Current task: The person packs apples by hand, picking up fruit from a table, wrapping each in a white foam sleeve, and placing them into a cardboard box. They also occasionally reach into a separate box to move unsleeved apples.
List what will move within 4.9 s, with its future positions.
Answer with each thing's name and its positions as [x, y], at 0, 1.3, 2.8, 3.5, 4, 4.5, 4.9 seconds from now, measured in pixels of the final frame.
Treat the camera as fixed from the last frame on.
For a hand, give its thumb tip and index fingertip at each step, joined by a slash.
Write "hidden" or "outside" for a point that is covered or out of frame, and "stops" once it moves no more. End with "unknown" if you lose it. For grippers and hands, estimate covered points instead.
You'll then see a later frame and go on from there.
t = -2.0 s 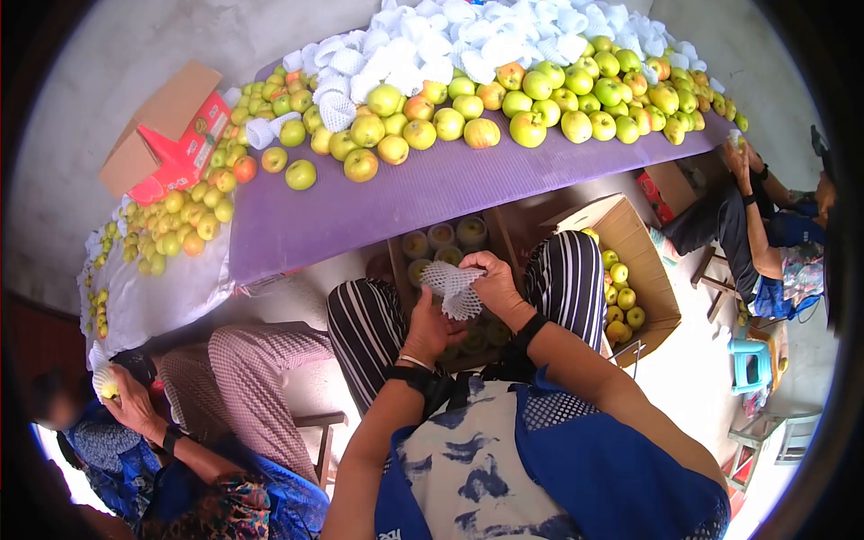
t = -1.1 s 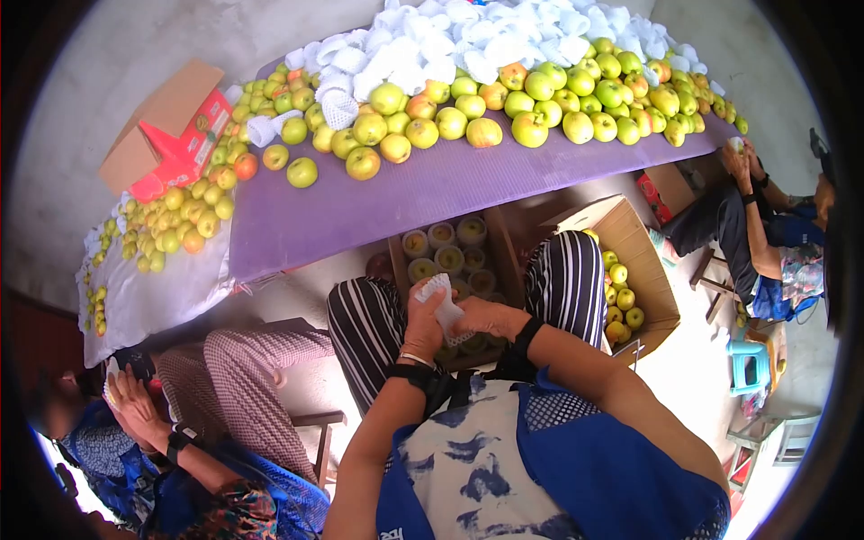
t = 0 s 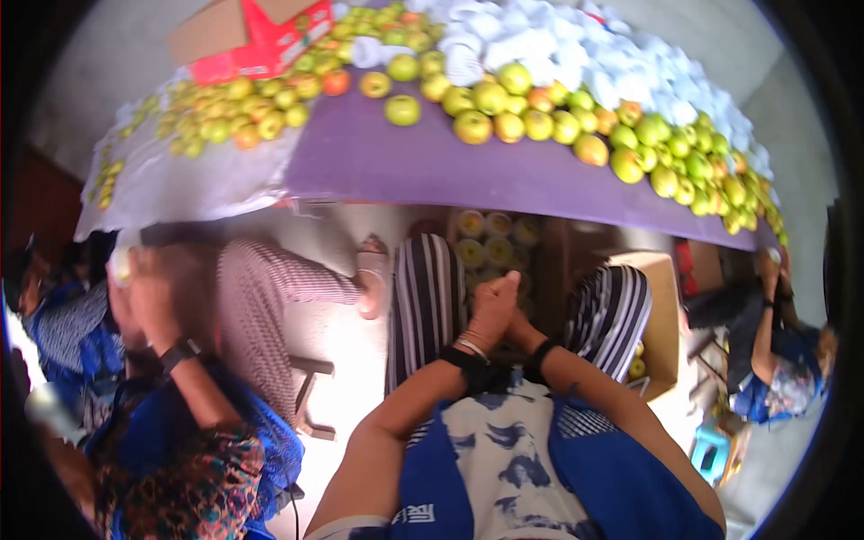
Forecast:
white foam net sleeve: [513, 281] [516, 291] [503, 303] [497, 307] [515, 305] [513, 302] [494, 286]
green apple: hidden hidden hidden [599, 319] [654, 307] [648, 295] [551, 271]
left hand: [515, 274]/[504, 301] [519, 282]/[516, 281] [495, 300]/[494, 291] [486, 292]/[485, 288] [505, 289]/[502, 290] [495, 287]/[494, 284] [479, 281]/[477, 278]
right hand: [483, 315]/[481, 308] [496, 306]/[500, 301] [610, 344]/[613, 338] [596, 322]/[604, 309] [659, 321]/[658, 298] [665, 321]/[638, 271] [550, 292]/[550, 252]

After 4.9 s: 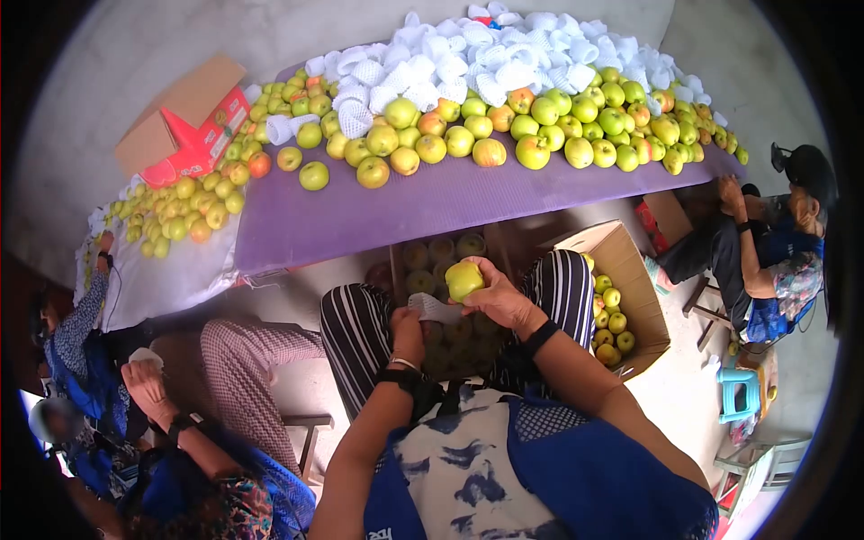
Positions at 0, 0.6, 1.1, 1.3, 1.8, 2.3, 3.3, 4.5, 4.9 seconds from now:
white foam net sleeve: [433, 309] [436, 304] [431, 302] [432, 302] [433, 298] [442, 302] [443, 302] [455, 276] [451, 283]
green apple: [464, 281] [471, 278] [462, 290] [463, 289] [455, 303] [460, 292] [451, 303] [442, 292] [437, 296]
left hand: [416, 308]/[415, 306] [422, 306]/[420, 305] [425, 305]/[422, 304] [426, 304]/[422, 301] [430, 299]/[426, 300] [438, 302]/[435, 300] [456, 308]/[446, 299] [441, 300]/[430, 282] [441, 299]/[427, 285]
right hand: [467, 301]/[461, 263] [476, 295]/[469, 261] [462, 305]/[460, 274] [464, 306]/[461, 273] [462, 316]/[450, 292] [465, 299]/[453, 289] [460, 316]/[454, 282] [463, 300]/[462, 289] [461, 311]/[456, 298]

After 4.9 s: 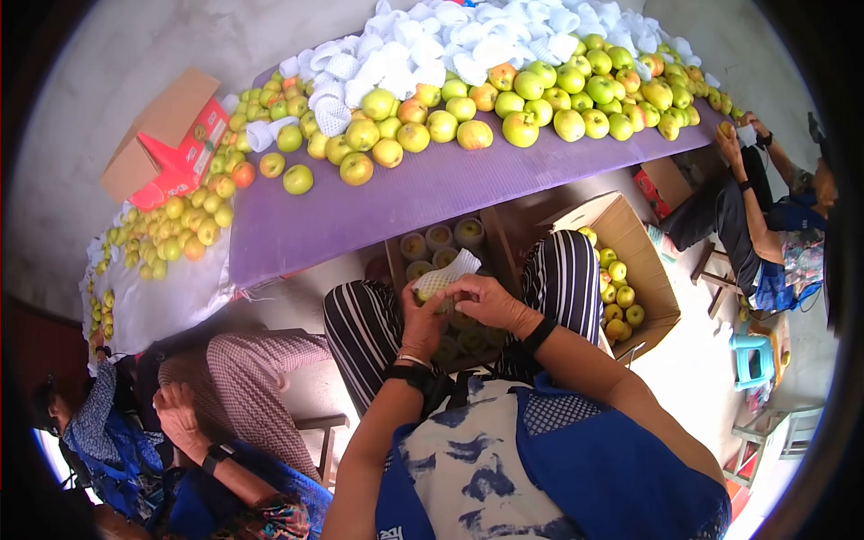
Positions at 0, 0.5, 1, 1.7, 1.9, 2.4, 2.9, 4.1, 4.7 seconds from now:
white foam net sleeve: [447, 275] [454, 283] [459, 283] [454, 291] [442, 280] [431, 282] [444, 286] [449, 289] [444, 298]
green apple: [433, 290] [441, 293] [446, 292] [453, 299] [444, 295] [434, 286] [445, 287] [449, 284] [447, 293]
left hand: [438, 293]/[423, 279] [444, 295]/[432, 278] [448, 295]/[437, 276] [450, 294]/[446, 280] [437, 293]/[432, 280] [418, 288]/[427, 275] [433, 292]/[429, 271] [421, 284]/[448, 270] [414, 287]/[440, 283]
right hand: [459, 304]/[453, 290] [475, 264]/[484, 265] [467, 272]/[465, 269] [466, 276]/[462, 265] [451, 294]/[442, 285] [443, 319]/[433, 310] [463, 277]/[466, 256] [478, 258]/[477, 262] [454, 324]/[440, 265]

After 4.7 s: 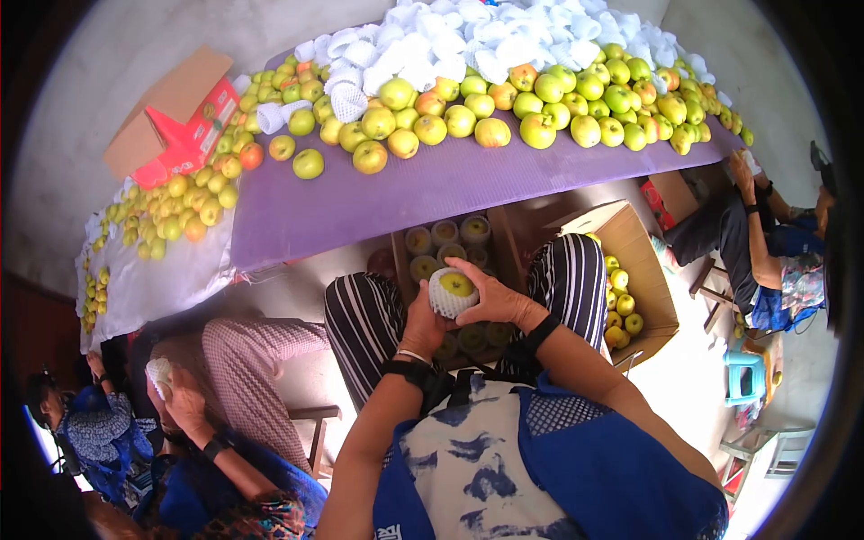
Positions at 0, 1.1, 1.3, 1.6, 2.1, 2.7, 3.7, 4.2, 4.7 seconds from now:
white foam net sleeve: [452, 294] [456, 274] [456, 276] [454, 296] [479, 265] [481, 264] hidden hidden hidden
green apple: [455, 289] [459, 271] [457, 275] [455, 293] [482, 263] [483, 264] hidden hidden hidden
left hand: [422, 281]/[448, 279] [432, 283]/[434, 287] [432, 282]/[438, 276] [453, 297]/[441, 277] [396, 281]/[409, 285] [397, 283]/[409, 287] [437, 280]/[443, 281] [444, 279]/[450, 281] [430, 280]/[438, 283]
right hand: [461, 321]/[451, 261] [460, 294]/[467, 247] [458, 298]/[466, 248] [467, 296]/[474, 255] [488, 265]/[481, 256] [477, 285]/[483, 265] [474, 267]/[476, 262] [472, 271]/[474, 267] [483, 242]/[478, 239]

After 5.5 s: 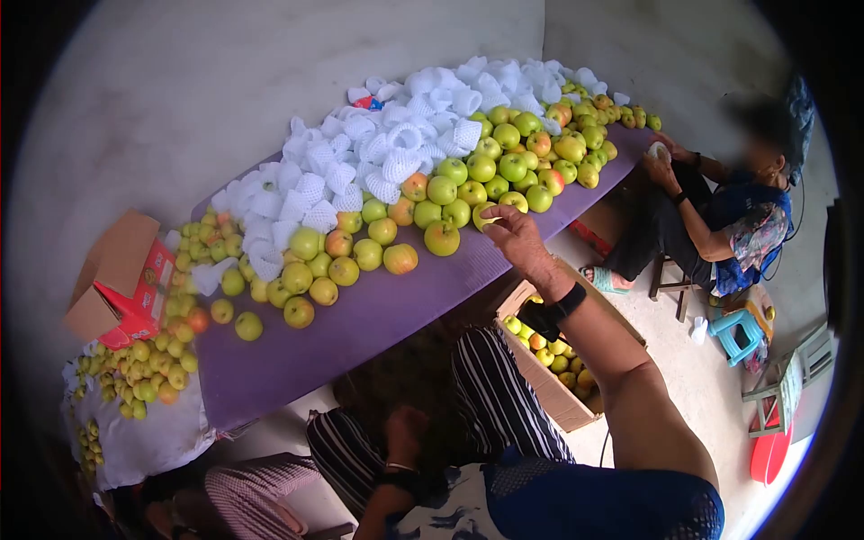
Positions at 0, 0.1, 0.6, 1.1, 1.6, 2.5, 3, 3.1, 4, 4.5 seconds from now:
white foam net sleeve: hidden hidden [392, 167] [386, 143] [391, 401] [412, 404] [409, 408] [406, 408] [408, 406] [415, 405]
left hand: [405, 407]/[412, 410] [405, 407]/[408, 408] [398, 404]/[404, 405] [396, 402]/[400, 402] [373, 411]/[385, 400] [406, 417]/[399, 413] [407, 415]/[399, 411] [401, 414]/[390, 415] [395, 416]/[384, 422] [398, 412]/[408, 408]
right hand: [486, 229]/[485, 218] [442, 215]/[442, 202] [391, 195]/[390, 181] [409, 163]/[399, 154] [416, 399]/[407, 400] [422, 407]/[420, 400] [420, 404]/[413, 400] [419, 404]/[414, 400] [424, 398]/[416, 390] [431, 395]/[415, 386]

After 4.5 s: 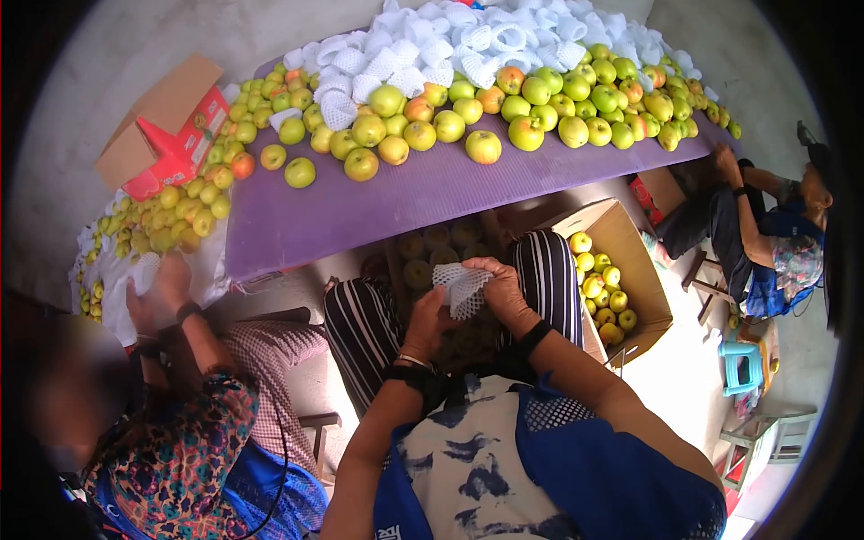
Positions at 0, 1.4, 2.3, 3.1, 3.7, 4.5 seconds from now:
white foam net sleeve: [460, 288] [453, 275] [438, 303] hidden hidden [452, 303]
left hand: [442, 289]/[452, 290] [410, 285]/[405, 281] [434, 290]/[436, 278] [446, 285]/[450, 309] [462, 298]/[452, 319] [435, 304]/[439, 290]
right hand: [478, 283]/[465, 267] [468, 281]/[466, 273] [441, 338]/[432, 328] [435, 331]/[431, 318] [437, 322]/[435, 310] [446, 311]/[445, 309]

